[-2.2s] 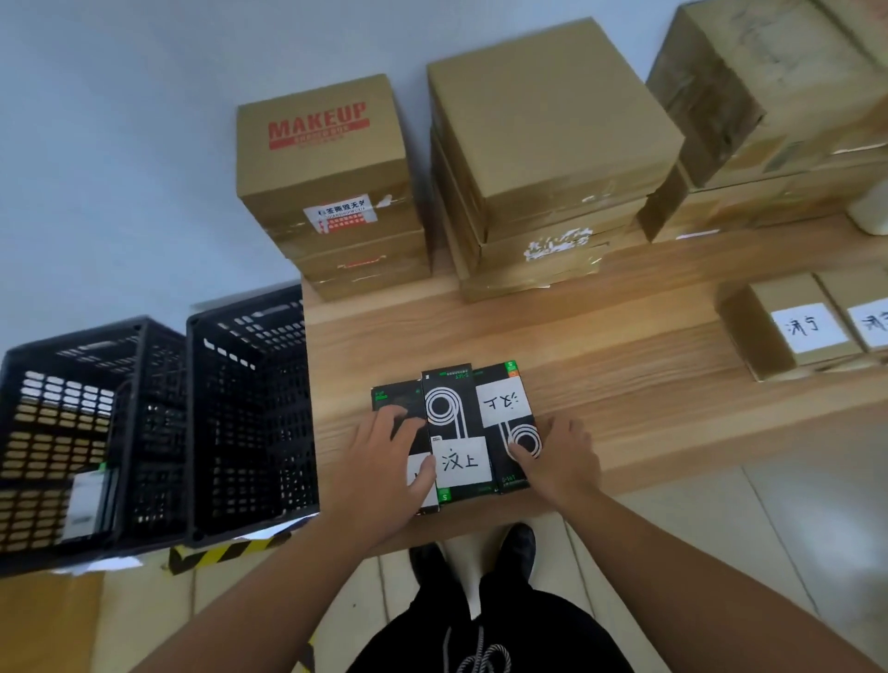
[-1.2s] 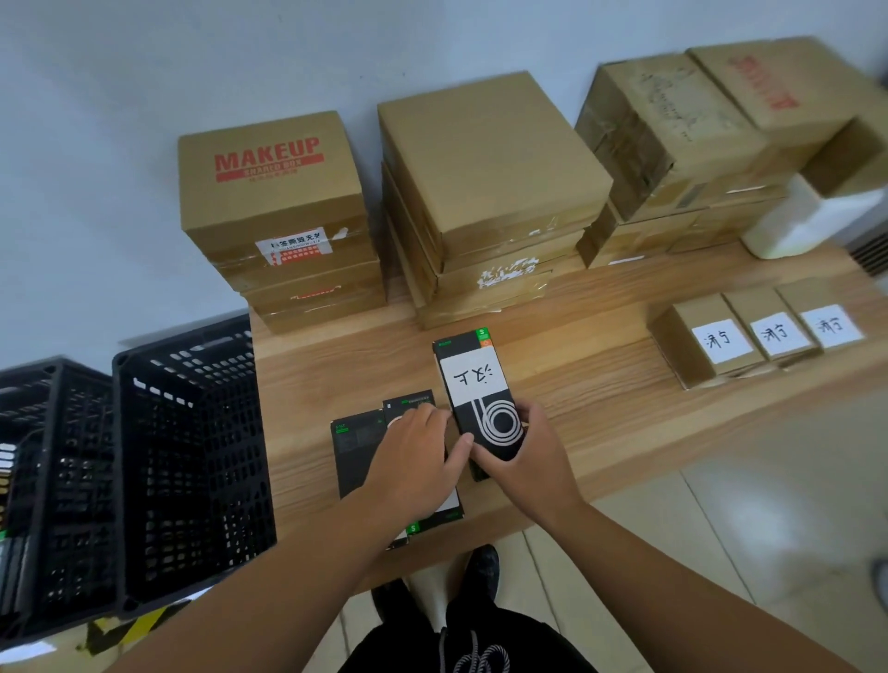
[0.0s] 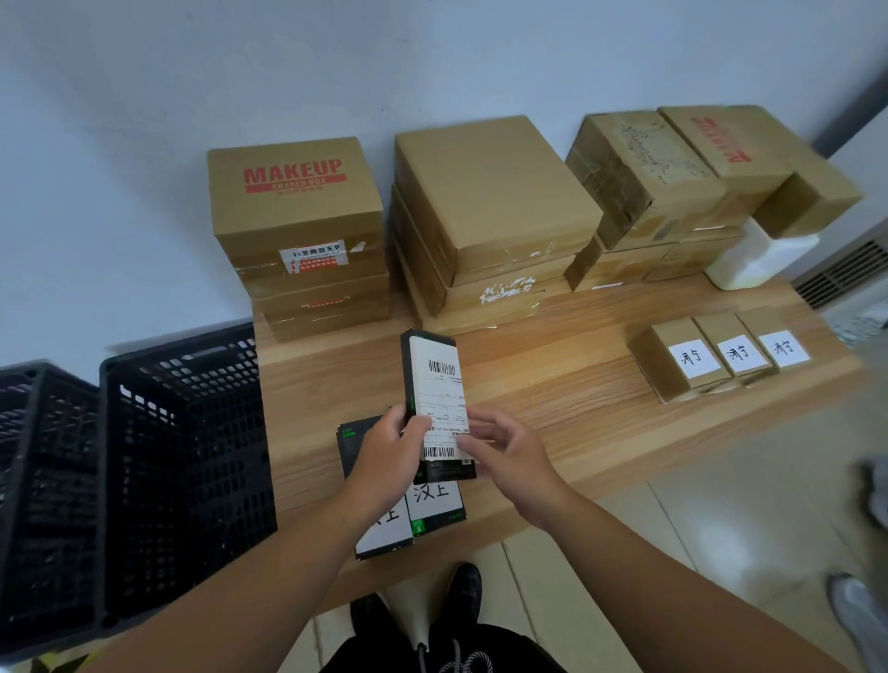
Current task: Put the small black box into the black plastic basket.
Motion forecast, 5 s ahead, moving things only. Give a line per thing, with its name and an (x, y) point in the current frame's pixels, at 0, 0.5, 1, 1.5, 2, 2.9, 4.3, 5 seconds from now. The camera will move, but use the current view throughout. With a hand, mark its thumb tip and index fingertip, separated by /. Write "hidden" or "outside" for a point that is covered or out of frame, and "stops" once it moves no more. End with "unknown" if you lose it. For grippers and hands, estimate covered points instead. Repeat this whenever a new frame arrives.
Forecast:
small black box with white labels: (437, 404) (407, 400) (387, 399) (280, 508) outside outside outside outside
left hand: (424, 416)/(436, 409) (384, 408)/(398, 411) (350, 430)/(371, 432) (217, 659)/(228, 643) outside outside outside outside
right hand: (458, 439)/(458, 411) (438, 430)/(436, 404) (429, 428)/(421, 402) (325, 524)/(313, 499) outside/(152, 665) outside outside outside

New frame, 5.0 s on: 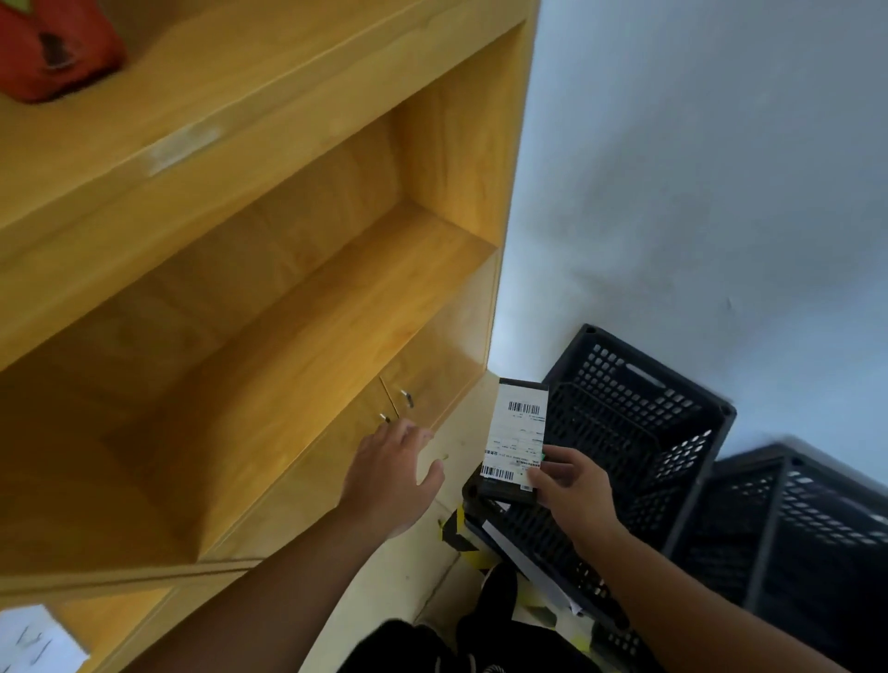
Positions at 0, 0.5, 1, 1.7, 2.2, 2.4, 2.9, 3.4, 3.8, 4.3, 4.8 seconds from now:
small black box with white labels: (515, 440) (551, 439) (533, 466) (516, 473) (518, 465) stops
left hand: (441, 453)/(433, 428) (482, 419)/(480, 398) (488, 447)/(490, 430) (474, 449)/(473, 435) (466, 441)/(466, 426) (492, 434)/(492, 416) (632, 523)/(652, 489) outside outside outside outside
right hand: (532, 475)/(537, 457) (562, 470)/(571, 456) (531, 493)/(543, 486) (503, 499)/(511, 490) (527, 483)/(550, 475) (552, 471)/(581, 452) (679, 596)/(746, 583) outside outside unknown

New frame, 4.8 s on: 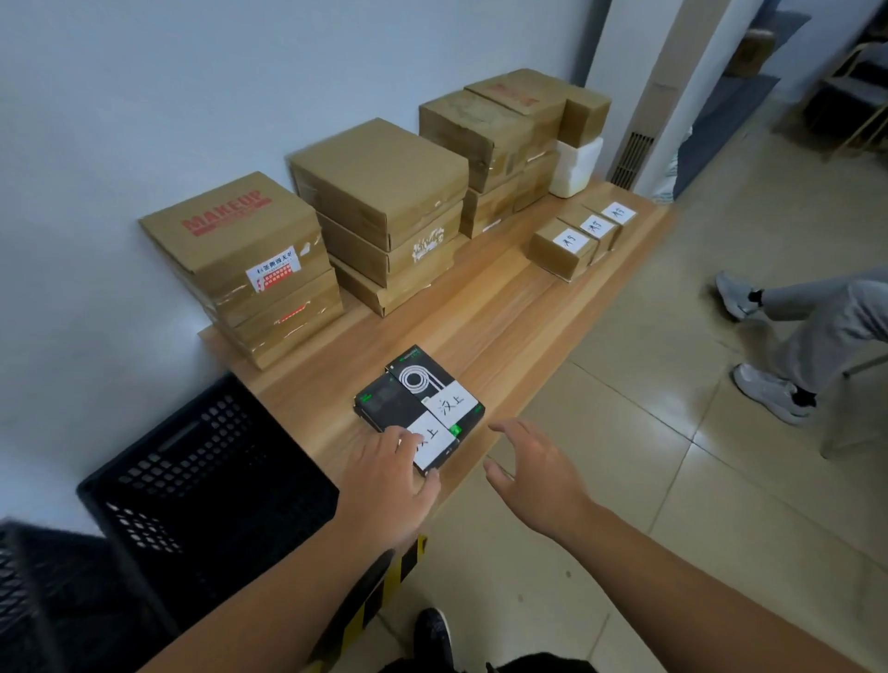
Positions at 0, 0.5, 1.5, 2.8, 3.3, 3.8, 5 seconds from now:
small black box with cable picture: (436, 390) (436, 390) (433, 358) (382, 366) (366, 442) (340, 619) outside
left hand: (436, 470)/(422, 441) (445, 400)/(425, 386) (449, 363)/(428, 373) (375, 362)/(382, 366) (385, 508)/(364, 525) outside outside
right hand: (486, 455)/(489, 419) (459, 378)/(459, 360) (457, 366)/(457, 361) (421, 364)/(408, 359) (401, 429)/(390, 421) (380, 579)/(361, 574) outside

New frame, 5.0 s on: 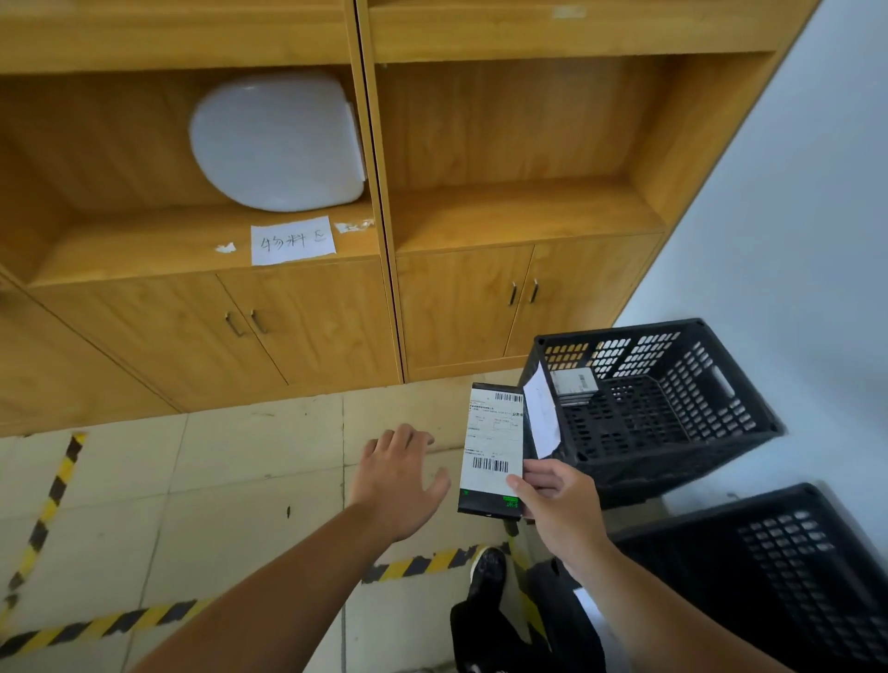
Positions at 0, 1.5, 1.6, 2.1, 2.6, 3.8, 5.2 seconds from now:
small black box with cable picture: (494, 450) (626, 288) (627, 293) (627, 312) (600, 347) (571, 377) (571, 377)
left hand: (447, 462)/(433, 433) (600, 252)/(601, 248) (605, 257)/(609, 253) (614, 269)/(619, 266) (593, 304)/(599, 304) (578, 308)/(584, 307) (632, 508)/(682, 544)
right hand: (509, 482)/(517, 470) (621, 299)/(629, 298) (622, 302)/(630, 304) (617, 320)/(626, 323) (586, 352)/(595, 357) (566, 372)/(580, 387) (617, 559)/(672, 634)

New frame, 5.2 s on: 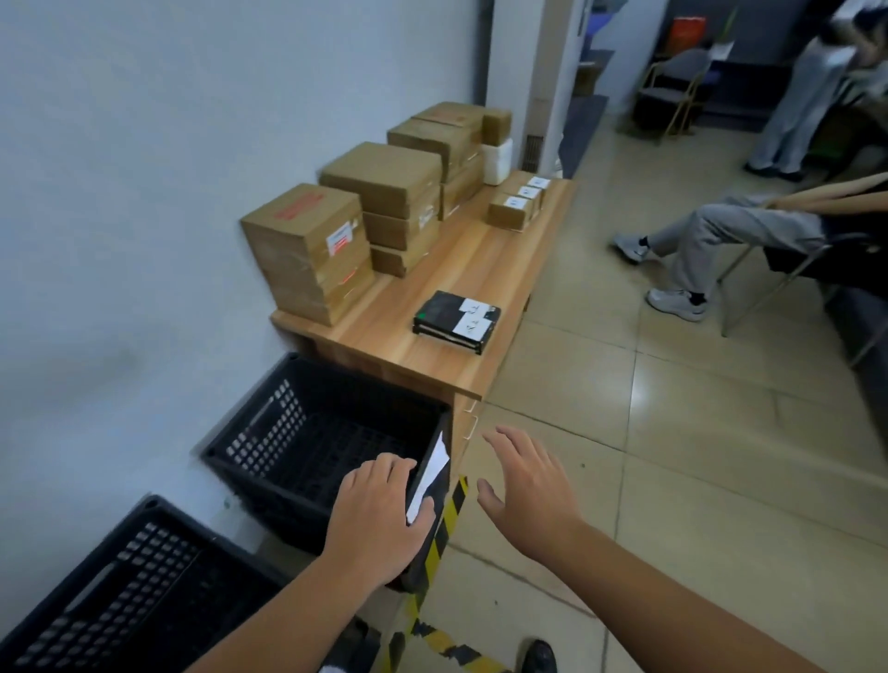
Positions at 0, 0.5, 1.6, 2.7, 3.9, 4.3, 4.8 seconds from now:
small black box with green corner: (465, 307) (465, 307) (465, 307) (460, 301) (445, 269) (435, 268) (429, 278)
left hand: (433, 493)/(419, 454) (544, 413)/(517, 394) (479, 315)/(464, 316) (465, 288)/(446, 300) (454, 263)/(435, 268) (457, 254)/(434, 265) (441, 278)/(438, 271)
right hand: (478, 472)/(484, 422) (573, 400)/(570, 361) (505, 302)/(493, 286) (477, 309)/(464, 289) (453, 260)/(448, 260) (447, 262)/(436, 264) (452, 270)/(442, 276)

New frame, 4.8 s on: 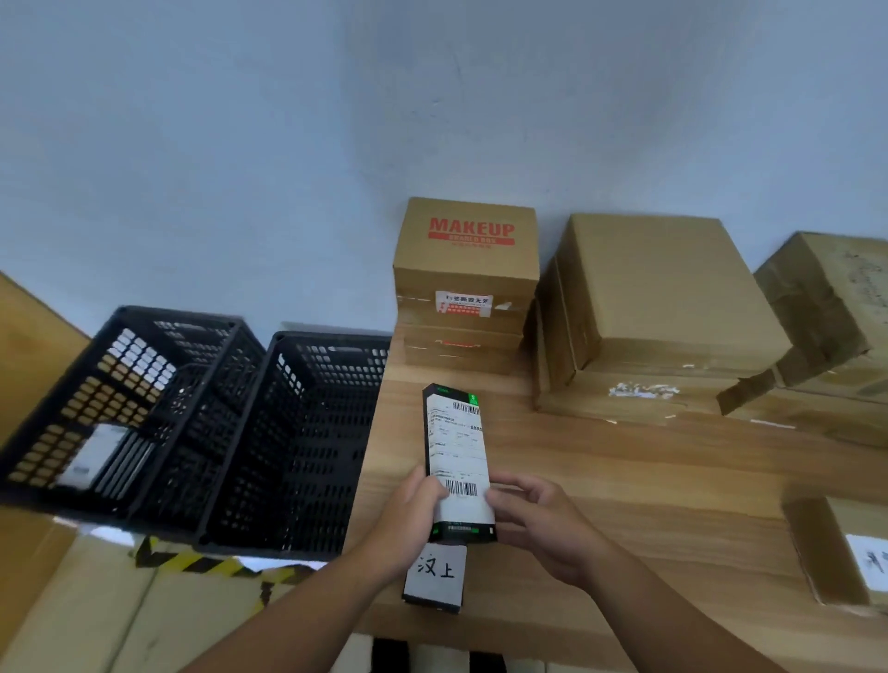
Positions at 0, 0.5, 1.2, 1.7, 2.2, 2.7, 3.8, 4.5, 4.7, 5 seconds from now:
small black box with green corner: (458, 463) (385, 490) outside outside outside outside outside outside outside outside
left hand: (438, 488)/(457, 477) (330, 565)/(318, 554) outside outside outside outside outside outside outside outside
right hand: (486, 500)/(481, 483) (422, 514)/(416, 494) outside/(189, 663) outside outside outside outside outside outside (0, 425)/(12, 414)

